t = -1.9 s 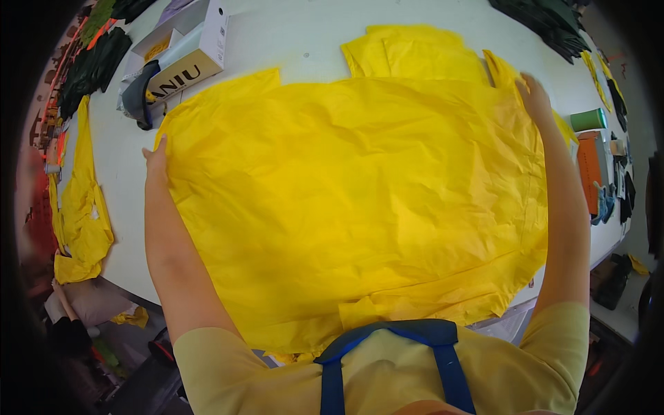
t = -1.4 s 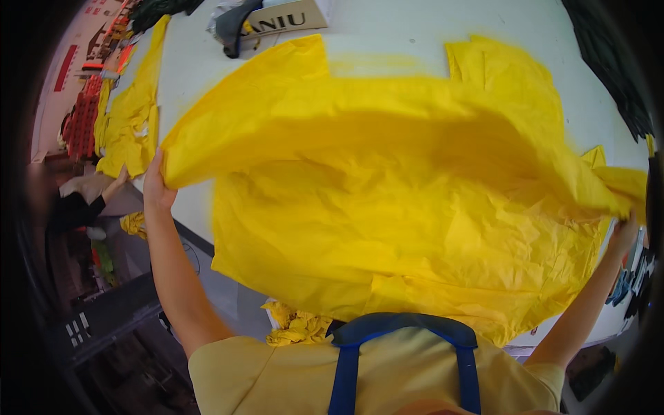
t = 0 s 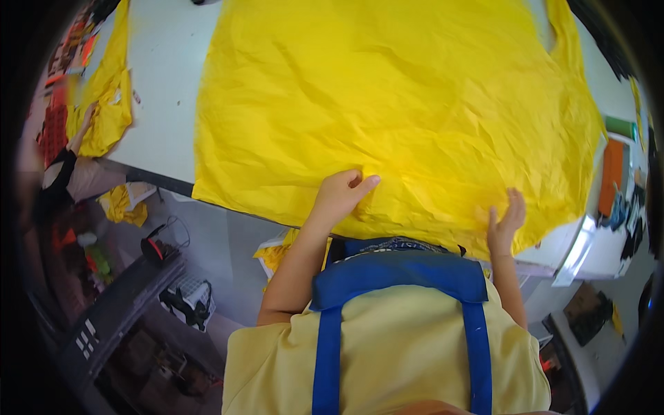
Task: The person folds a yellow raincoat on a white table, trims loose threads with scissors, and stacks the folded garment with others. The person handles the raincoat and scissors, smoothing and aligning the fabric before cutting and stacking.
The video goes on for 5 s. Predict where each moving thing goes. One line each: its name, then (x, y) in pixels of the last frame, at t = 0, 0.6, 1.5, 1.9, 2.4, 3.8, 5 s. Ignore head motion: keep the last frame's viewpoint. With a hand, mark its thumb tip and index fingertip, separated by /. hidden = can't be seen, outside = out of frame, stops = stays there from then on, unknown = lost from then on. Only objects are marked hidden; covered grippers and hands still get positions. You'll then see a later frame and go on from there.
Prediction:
yellow raincoat: (399, 119) (455, 148) (420, 141) (414, 134) (429, 148) (405, 138) (461, 138)
left hand: (365, 175)/(355, 187) (352, 200)/(350, 185) (256, 191)/(235, 194) (240, 186)/(237, 191) (183, 168)/(187, 158) (345, 148)/(332, 123) (533, 137)/(543, 121)
right hand: (493, 205)/(510, 187) (568, 210)/(573, 196) (502, 247)/(507, 234) (497, 252)/(496, 239) (548, 226)/(546, 228) (506, 178)/(514, 158) (586, 62)/(584, 63)

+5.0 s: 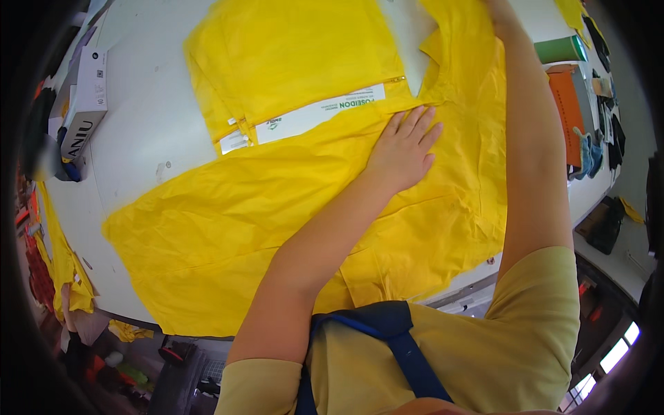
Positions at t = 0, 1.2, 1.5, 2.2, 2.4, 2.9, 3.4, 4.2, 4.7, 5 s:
yellow raincoat: (332, 213) (365, 229) (373, 216) (323, 254) (298, 285) (299, 283) (309, 231) (294, 230) (298, 233) (298, 294)
left hand: (432, 155)/(439, 124) (325, 166)/(313, 141) (429, 90)/(413, 86) (251, 231)/(257, 210) (280, 276)/(261, 243) (323, 305)/(330, 306) (196, 219)/(195, 196) (202, 188)/(187, 174) (193, 183)/(191, 165) (224, 320)/(224, 330)
right hand: outside (506, 174)/(507, 170) (503, 169)/(502, 167) (289, 259)/(289, 220) (299, 279)/(293, 232) (360, 254)/(377, 254) (432, 131)/(438, 102) (413, 84)/(422, 82) (446, 92)/(436, 81) (509, 241)/(508, 242)

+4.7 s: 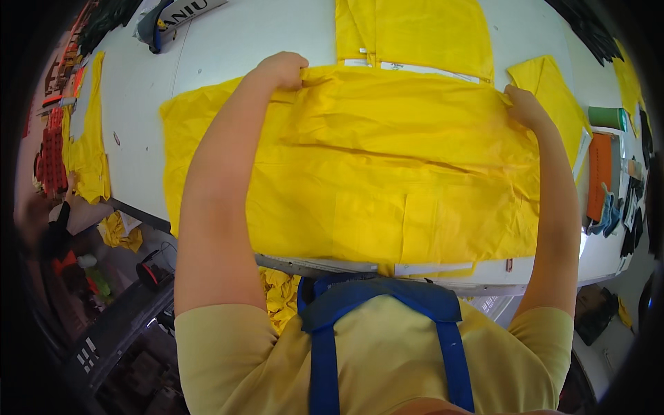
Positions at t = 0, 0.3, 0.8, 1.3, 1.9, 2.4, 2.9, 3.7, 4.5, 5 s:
yellow raincoat: (368, 166) (364, 203) (399, 208) (409, 200) (388, 206) (389, 209) (384, 196) (317, 196) (339, 199) (328, 194)
left hand: (293, 87)/(296, 73) (269, 211)/(265, 220) (333, 241)/(333, 208) (335, 237)/(336, 209) (340, 238)/(339, 208) (429, 154)/(438, 150) (392, 153)/(395, 149) (189, 207)/(190, 204) (327, 241)/(331, 235) (232, 221)/(214, 221)
right hand: (515, 104)/(510, 94) (536, 235)/(537, 231) (546, 215)/(552, 199) (549, 190)/(552, 179) (396, 190)/(411, 155) (429, 215)/(429, 197) (480, 157)/(488, 156) (395, 230)/(403, 200) (387, 238)/(399, 206) (368, 228)/(384, 200)

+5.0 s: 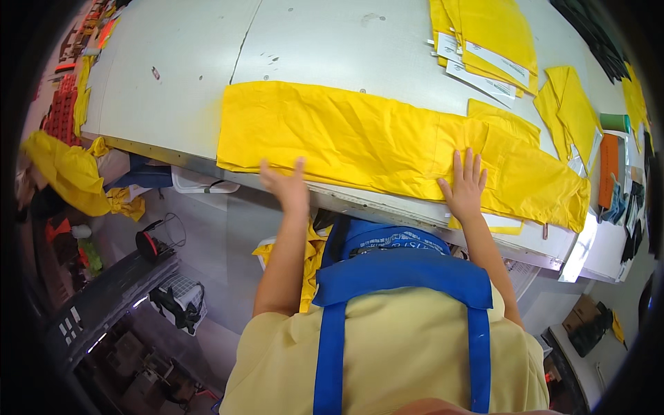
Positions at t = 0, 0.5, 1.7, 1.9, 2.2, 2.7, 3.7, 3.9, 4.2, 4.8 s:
yellow raincoat: (405, 145) (434, 155) (563, 188) (544, 181) (531, 175) (528, 175) (539, 179) (551, 182) (565, 197) (581, 200)
small pink thread scissors: (545, 230) (545, 230) (545, 230) (545, 230) (545, 230) (545, 230) (545, 230) (545, 230) (545, 230) (590, 241)
left hand: (299, 159)/(277, 158) (246, 155)/(246, 146) (508, 215)/(528, 191) (499, 181)/(506, 151) (493, 174)/(501, 148) (469, 123)/(461, 123) (500, 194)/(511, 170) (531, 197)/(541, 177) (577, 194)/(585, 186) (592, 190)/(591, 188)
right hand: (440, 180)/(457, 154) (433, 203)/(463, 167) (590, 206)/(589, 199) (581, 174)/(590, 163) (576, 176)/(584, 166) (575, 175)/(583, 167) (580, 207)/(584, 203) (578, 208)/(580, 205) (560, 231)/(566, 228) (586, 237)/(586, 236)

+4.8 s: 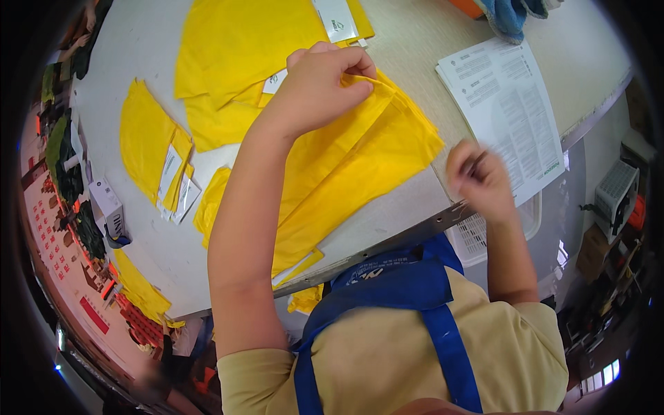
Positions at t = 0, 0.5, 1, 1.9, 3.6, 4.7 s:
yellow raincoat: (322, 171) (304, 177) (300, 181) (299, 184) (308, 185) (307, 189)
small pink thread scissors: (473, 166) (394, 116) (413, 113) (399, 118) (452, 112) (398, 120)
left hand: (360, 87)/(363, 79) (360, 86)/(352, 93) (351, 89)/(347, 94) (356, 92)/(355, 98) (351, 86)/(355, 81) (358, 90)/(357, 82)
right hand: (443, 181)/(443, 174) (384, 112)/(386, 108) (407, 125)/(409, 95) (397, 131)/(403, 98) (443, 117)/(441, 101) (393, 136)/(407, 113)

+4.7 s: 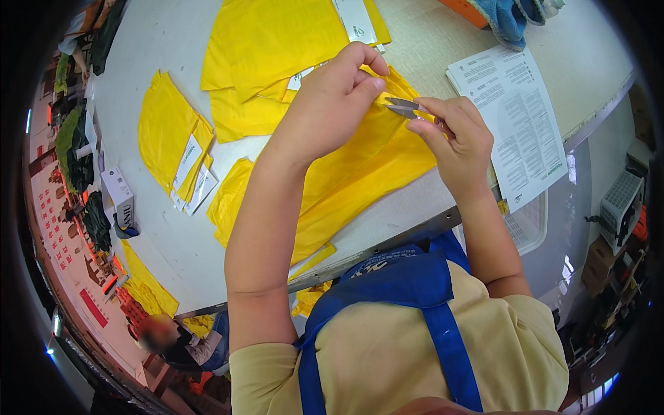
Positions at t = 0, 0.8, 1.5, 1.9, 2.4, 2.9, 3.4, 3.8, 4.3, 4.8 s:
yellow raincoat: (330, 171) (329, 184) (317, 169) (316, 172) (320, 171) (318, 173) (322, 176) stops
small pink thread scissors: (413, 111) (437, 89) (424, 131) (422, 129) (422, 129) (466, 107) (440, 91) (436, 128) (426, 134) (460, 168)
left hand: (379, 84)/(378, 77) (383, 91)/(378, 85) (399, 147)/(392, 143) (406, 149)/(400, 146) (412, 154)/(403, 150) (416, 170)/(413, 163) (425, 176)/(442, 161) (391, 155)/(376, 120) (391, 160)/(372, 124) (379, 154)/(374, 128)
right hand: (408, 126)/(421, 106) (415, 102)/(407, 106) (430, 144)/(437, 126) (430, 140)/(435, 123) (429, 138)/(434, 121) (446, 116)/(456, 102) (415, 107)/(411, 111) (437, 142)/(443, 123) (432, 144)/(440, 123) (421, 175)/(425, 150)

